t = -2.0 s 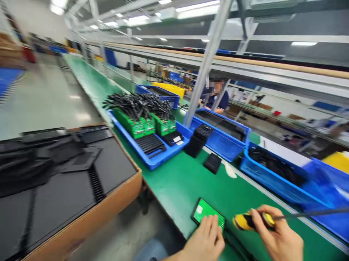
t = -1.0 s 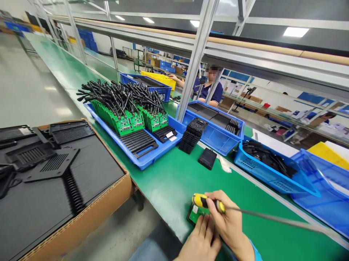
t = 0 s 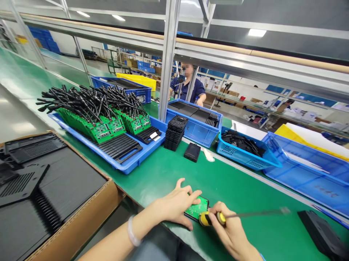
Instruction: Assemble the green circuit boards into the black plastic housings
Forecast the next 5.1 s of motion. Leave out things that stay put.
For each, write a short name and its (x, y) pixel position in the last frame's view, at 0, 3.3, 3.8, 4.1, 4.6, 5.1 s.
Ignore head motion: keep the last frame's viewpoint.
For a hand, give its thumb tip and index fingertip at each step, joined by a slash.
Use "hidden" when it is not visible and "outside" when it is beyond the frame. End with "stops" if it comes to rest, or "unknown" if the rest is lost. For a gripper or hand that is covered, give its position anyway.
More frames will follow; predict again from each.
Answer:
yellow and black screwdriver: (219, 217) (246, 197) stops
black plastic housing: (196, 211) (215, 225) (217, 251) (220, 259) (216, 251) (217, 252)
left hand: (194, 229)/(205, 195) (206, 220)/(204, 211) (223, 256)/(220, 236) (224, 252)/(218, 246) (213, 240)/(211, 234) (224, 258)/(216, 238)

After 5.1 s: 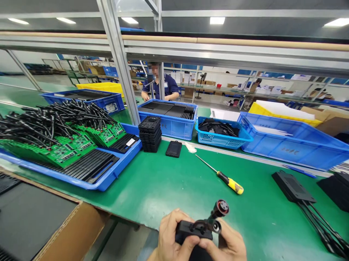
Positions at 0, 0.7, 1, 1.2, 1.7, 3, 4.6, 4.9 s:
black plastic housing: (194, 238) (193, 239) (192, 250) (190, 249) (198, 253) (219, 211) hidden hidden
left hand: (198, 241)/(192, 225) (203, 256)/(192, 240) outside/(195, 238) (204, 259)/(195, 240) (203, 258)/(194, 240) (202, 225)/(216, 214) (89, 139)/(86, 131) (78, 130)/(71, 127)

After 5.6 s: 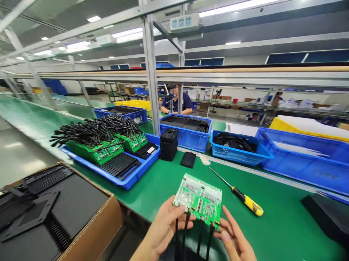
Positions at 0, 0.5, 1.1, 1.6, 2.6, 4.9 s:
green circuit board with cables: (209, 204) (208, 219) (205, 213) (203, 208) (201, 202) hidden
green circuit board with cables: (188, 194) (187, 219) (188, 215) (189, 212) (189, 208) (162, 171)
left hand: (188, 204)/(187, 199) (188, 217)/(193, 220) (196, 219)/(195, 223) (196, 216)/(196, 218) (192, 209)/(194, 216) (169, 144)/(173, 140)
right hand: (225, 229)/(223, 209) (218, 218)/(215, 218) (200, 228)/(198, 239) (194, 218)/(191, 222) (196, 209)/(196, 213) unknown

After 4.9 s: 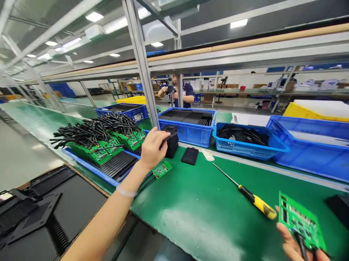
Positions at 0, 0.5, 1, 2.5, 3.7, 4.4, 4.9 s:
green circuit board with cables: hidden (213, 216) (207, 224) (204, 230) stops
black plastic housing: (170, 130) (198, 225) (208, 233) stops
left hand: (164, 142)/(169, 137) (209, 259)/(219, 240) (203, 239)/(215, 217) (201, 258)/(213, 228) (203, 256)/(213, 230) (205, 244)/(216, 233) (204, 260)/(216, 236)

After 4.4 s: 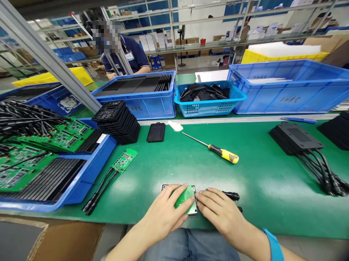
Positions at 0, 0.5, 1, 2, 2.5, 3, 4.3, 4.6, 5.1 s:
yellow and black screwdriver: (215, 149) (215, 149) (215, 149) (215, 149) (215, 149) (215, 149) (163, 178) (155, 211) (178, 212)
green circuit board with cables: (182, 199) (182, 200) (182, 203) (175, 198) (175, 197) (177, 201) (175, 200) (172, 194) (171, 206)
black plastic housing: (182, 202) (183, 202) (182, 205) (174, 200) (175, 200) (177, 204) (173, 203) (171, 196) (171, 210)
left hand: (184, 211)/(192, 198) (185, 225)/(192, 201) (192, 232)/(193, 203) unknown
right hand: (208, 213)/(196, 207) (206, 207)/(196, 206) (197, 215)/(190, 198) (188, 219)/(188, 196) (189, 219)/(188, 195) (190, 215)/(185, 198) (153, 180)/(159, 184) (144, 215)/(147, 216) (169, 212)/(173, 218)

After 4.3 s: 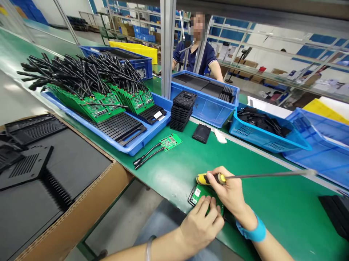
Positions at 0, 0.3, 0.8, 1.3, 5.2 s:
yellow and black screwdriver: (219, 178) (210, 202) (234, 217) (266, 195) (295, 197)
green circuit board with cables: (206, 201) (202, 193) (209, 204) (212, 206) hidden
black plastic housing: (204, 202) (200, 195) (208, 208) (211, 210) (229, 253)
left hand: (218, 214)/(218, 210) (217, 219)/(221, 211) (207, 226)/(224, 184) (213, 227)/(224, 197) (233, 260)/(226, 236)
right hand: (210, 174)/(211, 180) (199, 198)/(200, 201) (223, 211)/(224, 217) (250, 190)/(251, 186) unknown

